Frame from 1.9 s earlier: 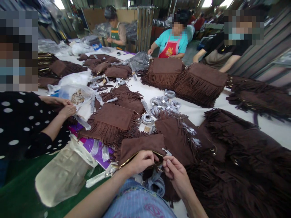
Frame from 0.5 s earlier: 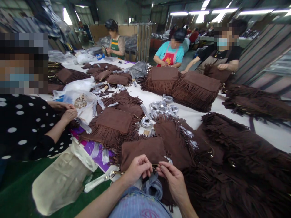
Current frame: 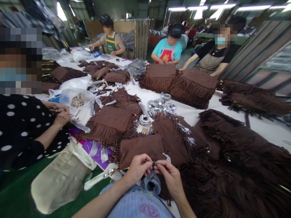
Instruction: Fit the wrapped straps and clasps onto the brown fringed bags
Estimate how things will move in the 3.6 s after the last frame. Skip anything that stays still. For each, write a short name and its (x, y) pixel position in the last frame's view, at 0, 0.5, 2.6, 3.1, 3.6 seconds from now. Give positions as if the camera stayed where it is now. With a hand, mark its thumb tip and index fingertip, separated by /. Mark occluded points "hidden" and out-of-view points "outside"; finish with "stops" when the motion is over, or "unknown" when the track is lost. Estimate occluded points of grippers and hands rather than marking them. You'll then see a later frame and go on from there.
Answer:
brown fringed bag: (141, 150) (141, 150) (133, 150) (126, 159) (124, 154)
left hand: (153, 164)/(152, 165) (152, 166)/(153, 171) (132, 165)/(133, 166) (110, 187)/(111, 189) (119, 171)/(120, 175)
right hand: (158, 165)/(156, 164) (155, 165)/(153, 166) (138, 154)/(136, 151) (136, 179)/(133, 180) (131, 174)/(127, 175)

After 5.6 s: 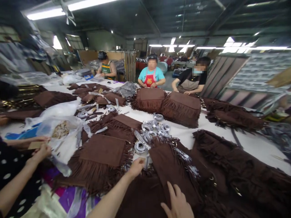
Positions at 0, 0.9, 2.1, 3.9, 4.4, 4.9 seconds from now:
brown fringed bag: (170, 170) (166, 208) (156, 206) hidden (149, 200) (149, 200)
left hand: (146, 167)/(146, 164) outside outside/(128, 213) unknown
right hand: (168, 201)/(167, 185) outside (194, 217)/outside unknown

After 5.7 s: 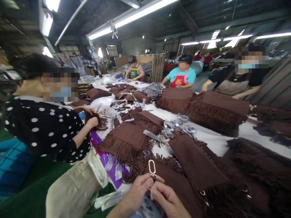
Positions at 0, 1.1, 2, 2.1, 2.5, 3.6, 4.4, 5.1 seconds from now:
brown fringed bag: (166, 182) (166, 182) (166, 182) (166, 182) (173, 189) (172, 180) (171, 176) (170, 174)
coiled wrapped strap with clasps: (149, 203) (161, 202) (187, 196) (194, 200) (197, 215) outside outside outside
left hand: (155, 178)/(163, 181) (167, 186)/(172, 198) (179, 187)/(186, 168) (175, 198)/(179, 170) (154, 183)/(155, 185) (165, 187)/(172, 184) (190, 207)/(197, 210) (155, 178)/(159, 173)
right hand: (153, 190)/(155, 204) (162, 186)/(162, 179) (196, 197)/(189, 196) (212, 209)/(206, 209) unknown

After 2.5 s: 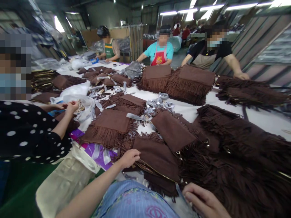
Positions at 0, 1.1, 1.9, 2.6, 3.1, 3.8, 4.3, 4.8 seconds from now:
brown fringed bag: (156, 157) (154, 151) (154, 148) (153, 147) (159, 153) stops
coiled wrapped strap with clasps: (170, 173) (176, 198) (174, 186) (171, 182) (165, 188) (163, 187) stops
left hand: (139, 157)/(140, 159) (148, 158)/(154, 154) (169, 166)/(173, 166) (139, 154)/(143, 149) (142, 148)/(144, 149) (144, 157)/(150, 153) (147, 153)/(151, 153) (147, 155)/(152, 155)

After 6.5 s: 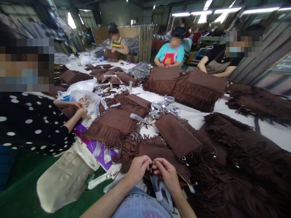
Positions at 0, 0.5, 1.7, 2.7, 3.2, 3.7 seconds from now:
brown fringed bag: (160, 155) (163, 157) (162, 159) (164, 163) (163, 161) (162, 160)
coiled wrapped strap with clasps: (161, 191) (163, 194) (157, 191) (160, 195) (168, 184) (167, 173)
left hand: (150, 161)/(151, 168) (151, 166)/(154, 159) (150, 169)/(152, 163) (150, 169)/(153, 163) (152, 160)/(155, 163) (148, 166)/(152, 169)
right hand: (156, 161)/(154, 162) (154, 163)/(152, 166) (154, 168)/(152, 174) (159, 201)/(160, 184) (171, 177)/(168, 179) (172, 167)/(166, 161)

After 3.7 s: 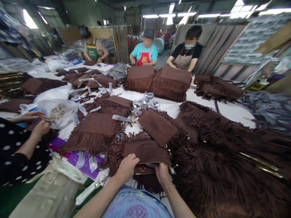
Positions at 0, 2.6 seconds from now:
brown fringed bag: (146, 154) (131, 127)
left hand: (134, 163)/(138, 165) (102, 102)/(105, 99)

